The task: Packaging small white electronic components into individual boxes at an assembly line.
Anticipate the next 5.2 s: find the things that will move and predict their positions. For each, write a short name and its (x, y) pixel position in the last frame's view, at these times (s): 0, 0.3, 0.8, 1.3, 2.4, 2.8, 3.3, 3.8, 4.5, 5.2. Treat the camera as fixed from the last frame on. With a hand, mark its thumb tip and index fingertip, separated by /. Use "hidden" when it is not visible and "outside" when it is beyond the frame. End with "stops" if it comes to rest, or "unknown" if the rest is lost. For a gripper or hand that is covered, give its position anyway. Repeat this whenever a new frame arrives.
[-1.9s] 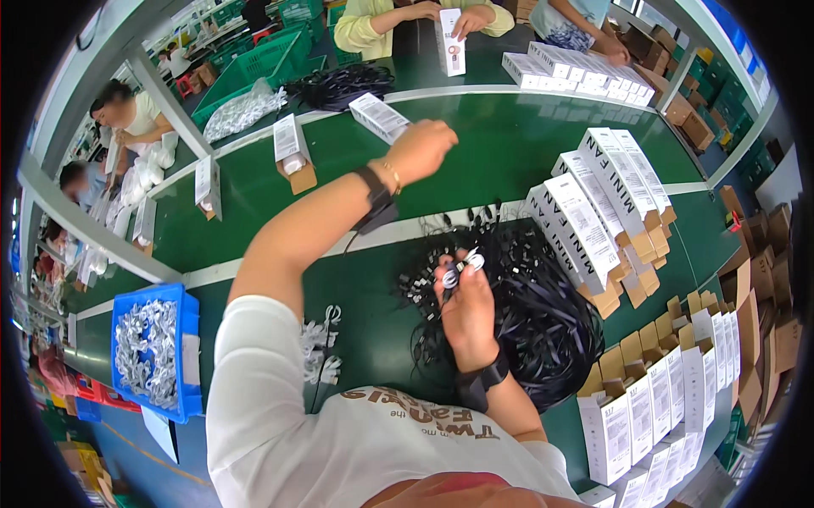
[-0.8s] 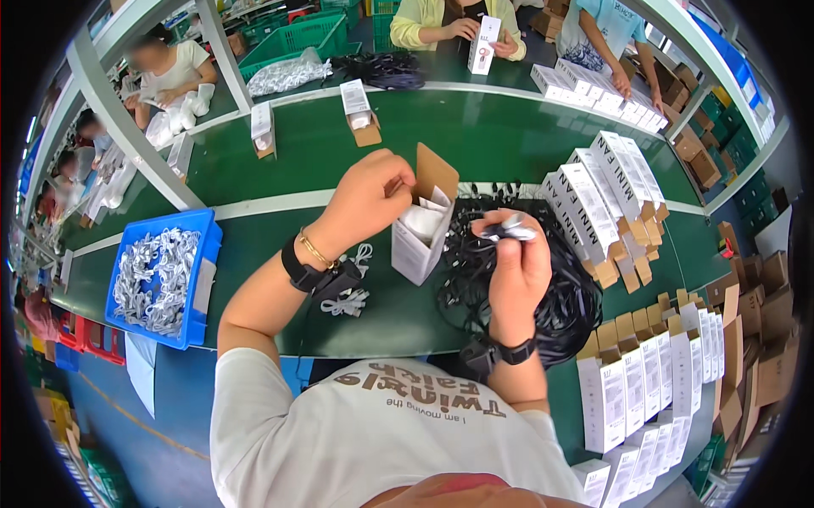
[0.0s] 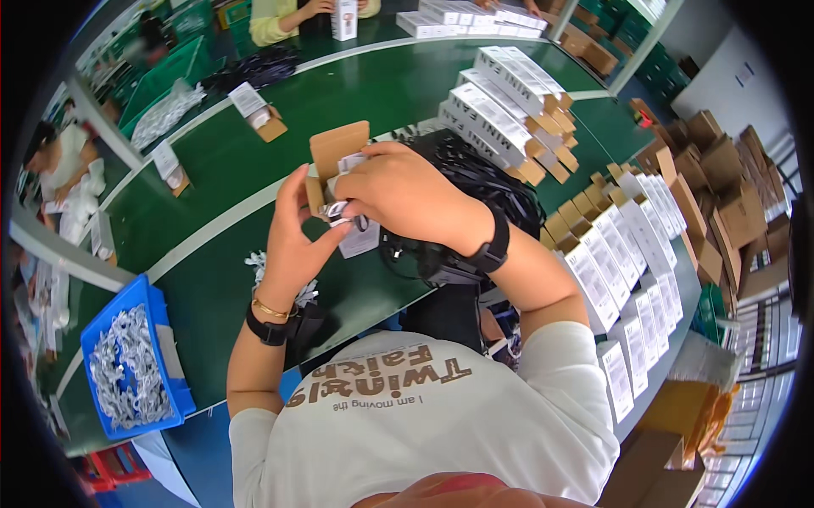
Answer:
white mini fan box: (345, 190) (334, 192) (335, 191) (340, 188) (565, 168) (625, 201) hidden hidden hidden hidden
black lanyard: hidden hidden hidden hidden hidden hidden hidden (405, 213) (329, 252) (340, 254)
left hand: (345, 228)/(306, 167) (343, 232)/(303, 168) (340, 221)/(286, 159) (341, 214)/(287, 153) (410, 278)/(419, 204) (299, 247)/(295, 219) (293, 258)/(289, 223) (348, 225)/(373, 209) (307, 254)/(307, 236) (305, 303)/(303, 300)
right hand: (354, 206)/(350, 197) (352, 215)/(349, 205) (427, 206)/(423, 153) (642, 248)/(661, 245) (558, 198)/(606, 140) (611, 198)/(616, 174) (394, 224)/(403, 221) (569, 199)/(549, 158) (381, 251)/(368, 173) (360, 209)/(352, 226)

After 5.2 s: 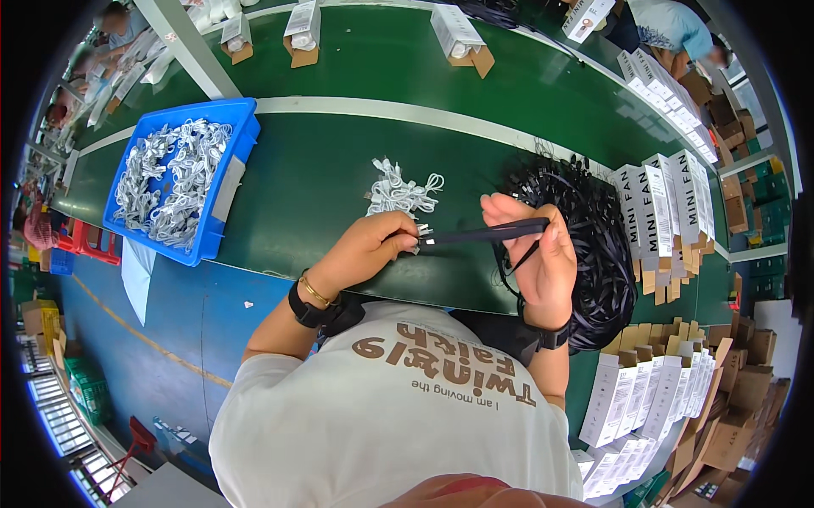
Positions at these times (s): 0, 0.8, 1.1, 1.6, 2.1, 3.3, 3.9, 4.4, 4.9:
white mini fan box: (460, 38) (460, 38) (460, 38) (460, 38) (460, 38) (518, 168) (514, 176) (508, 171) (505, 177)
black lanyard: (490, 232) (459, 224) (457, 222) (511, 243) (562, 188) (594, 202) (527, 186) (513, 185) hidden
coiled white cable: (417, 236) (478, 228) (473, 189) (513, 261) (573, 201) (596, 203) (517, 176) (506, 176) hidden
left hand: (411, 242)/(411, 239) (460, 234)/(466, 219) (454, 207)/(451, 196) (497, 234)/(499, 223) (553, 171)/(556, 163) (494, 129)/(491, 115) (502, 205)/(508, 126) (503, 206)/(496, 123) (506, 218)/(501, 133)
right hand: (552, 218)/(529, 223) (476, 231)/(469, 228) (467, 258)/(471, 244) (520, 224)/(522, 204) (571, 204)/(562, 183) (591, 211)/(589, 189) (553, 195)/(536, 166) (538, 186)/(523, 170) (534, 215)/(520, 192)

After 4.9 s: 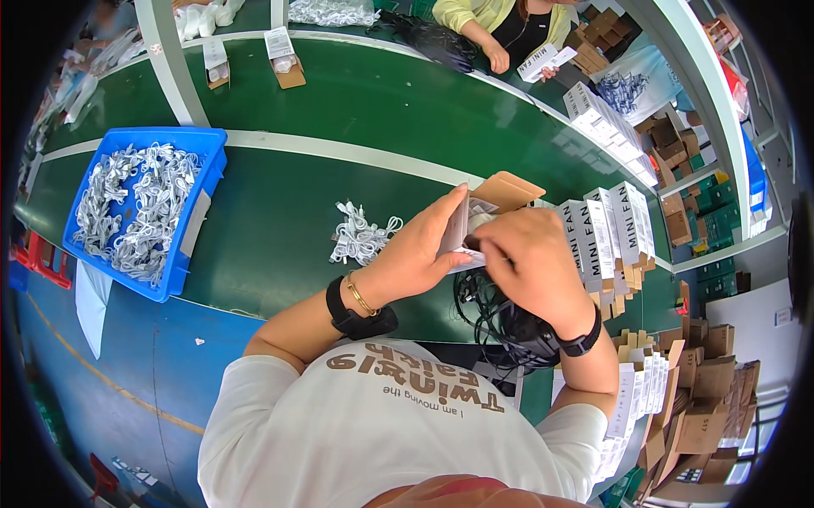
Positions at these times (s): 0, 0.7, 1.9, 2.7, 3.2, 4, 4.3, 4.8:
white mini fan box: (476, 226) (442, 195) hidden hidden hidden hidden hidden hidden
black lanyard: hidden hidden (554, 306) (564, 265) (596, 228) (401, 104) (340, 89) (301, 104)
left hand: (466, 257)/(464, 183) (462, 234)/(437, 154) (441, 275)/(450, 251) (529, 238)/(534, 234) (587, 208)/(583, 204) outside outside (310, 5)/(313, 17)
right hand: (492, 254)/(481, 235) (473, 271)/(540, 222) (562, 303)/(567, 298) (676, 316)/(679, 299) (570, 252)/(582, 222) (515, 246)/(515, 239) (528, 253)/(531, 247) (524, 257)/(523, 241)

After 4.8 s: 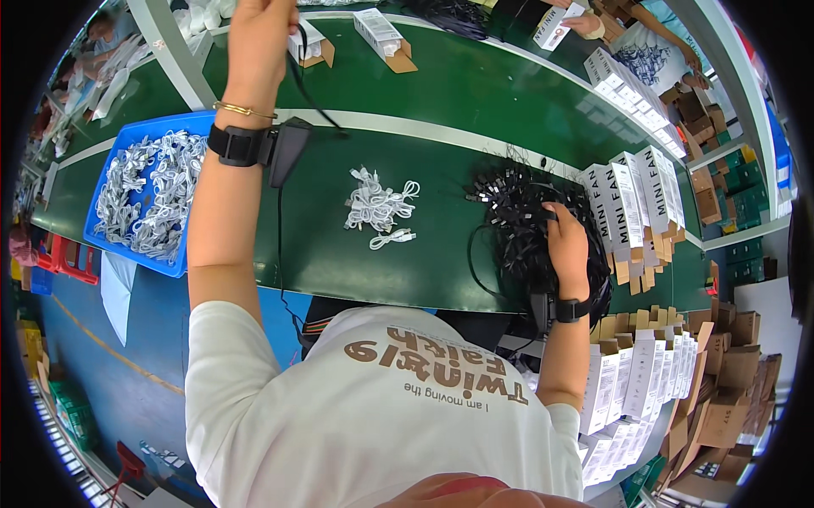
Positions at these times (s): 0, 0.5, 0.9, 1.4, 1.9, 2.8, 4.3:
white mini fan box: (310, 44) (310, 44) (310, 44) (310, 44) (310, 44) (310, 44) (449, 45)
black lanyard: (303, 76) (457, 142) (530, 63) (534, 184) (452, 195) (461, 182) (507, 117)
coiled white cable: hidden hidden hidden hidden (443, 172) (468, 186) (510, 121)
left hand: outside (529, 114)/(527, 105) (505, 8)/(511, 4) (368, 175)/(381, 161) (428, 183)/(434, 169) (450, 173)/(449, 166) (430, 78)/(438, 38)
right hand: (548, 222)/(547, 206) (513, 125)/(514, 91) (536, 112)/(497, 109) (575, 160)/(556, 157) (453, 180)/(447, 172) (462, 167)/(463, 165) (509, 126)/(523, 87)

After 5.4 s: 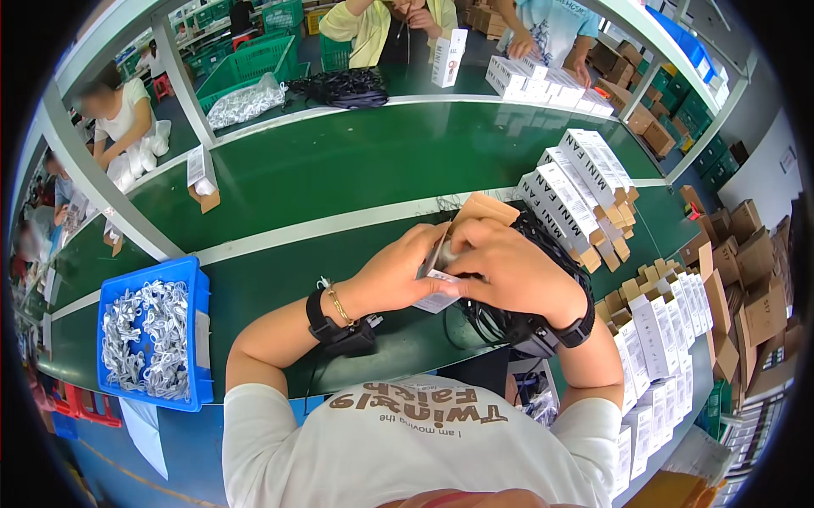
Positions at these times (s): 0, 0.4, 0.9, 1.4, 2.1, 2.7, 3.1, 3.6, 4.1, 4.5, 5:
white mini fan box: (448, 260) (452, 277) (431, 245) (495, 265) (647, 310) hidden hidden hidden hidden hidden hidden
black lanyard: (449, 251) (464, 277) hidden hidden hidden hidden hidden hidden hidden hidden hidden
coiled white cable: (454, 251) (469, 276) hidden hidden hidden hidden hidden hidden hidden hidden hidden
pair of white mini fan boxes: (598, 165) (598, 165) (598, 165) (598, 165) (598, 165) (601, 158) (543, 112) (277, 217) stops
left hand: (447, 288)/(450, 225) (448, 294)/(452, 228) (423, 276)/(411, 209) (461, 332)/(472, 255) (409, 311)/(428, 268) (258, 328)/(240, 309) (285, 269)/(276, 252) (306, 281)/(301, 272) (331, 315)/(328, 299) (373, 341)/(379, 327) (378, 346)/(390, 331)
right hand: (461, 286)/(451, 260) (469, 281)/(460, 256) (493, 292)/(502, 257) (466, 308)/(547, 246) (634, 293)/(650, 269) (630, 185)/(629, 178) (602, 111)/(590, 95) (291, 197)/(278, 197) (498, 230)/(493, 206) (540, 298)/(540, 281) (559, 223)/(558, 223)

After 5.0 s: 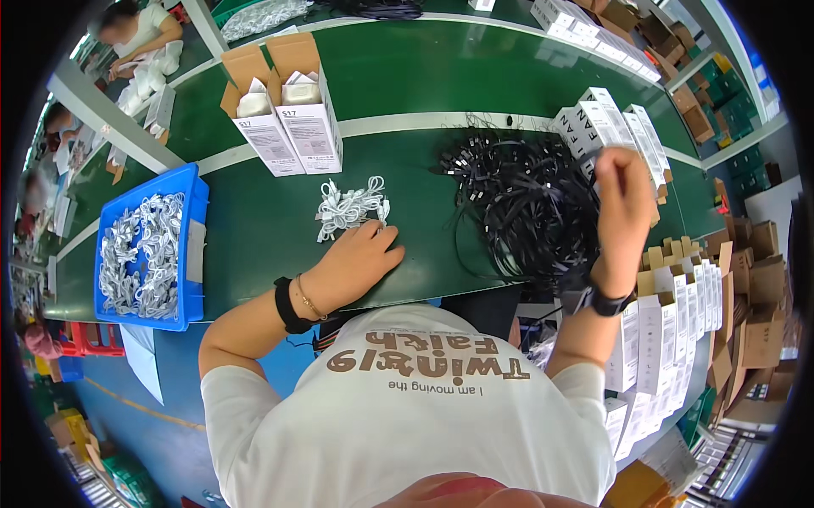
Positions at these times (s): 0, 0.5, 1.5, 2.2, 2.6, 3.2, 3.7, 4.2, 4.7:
black lanyard: (582, 171) (555, 177) (528, 190) (511, 163) (524, 212) (481, 212) (453, 207) (427, 193) (406, 164)
coiled white cable: hidden hidden hidden hidden hidden (414, 217) (456, 188) (430, 170) (405, 148)
left hand: (382, 264)/(398, 249) (545, 267)/(567, 248) (505, 173)/(516, 165) (487, 116)/(488, 107) (386, 223)/(395, 223) (401, 220)/(408, 214) (449, 200)/(444, 191) (416, 180)/(414, 167) (395, 158)/(390, 149)
right hand: (603, 157)/(602, 156) (684, 23)/outside (524, 195)/(537, 160) (497, 222)/(486, 216) (598, 190)/(576, 199) (484, 219)/(477, 204) (445, 230)/(440, 217) (440, 213)/(439, 207) (416, 179)/(417, 174)

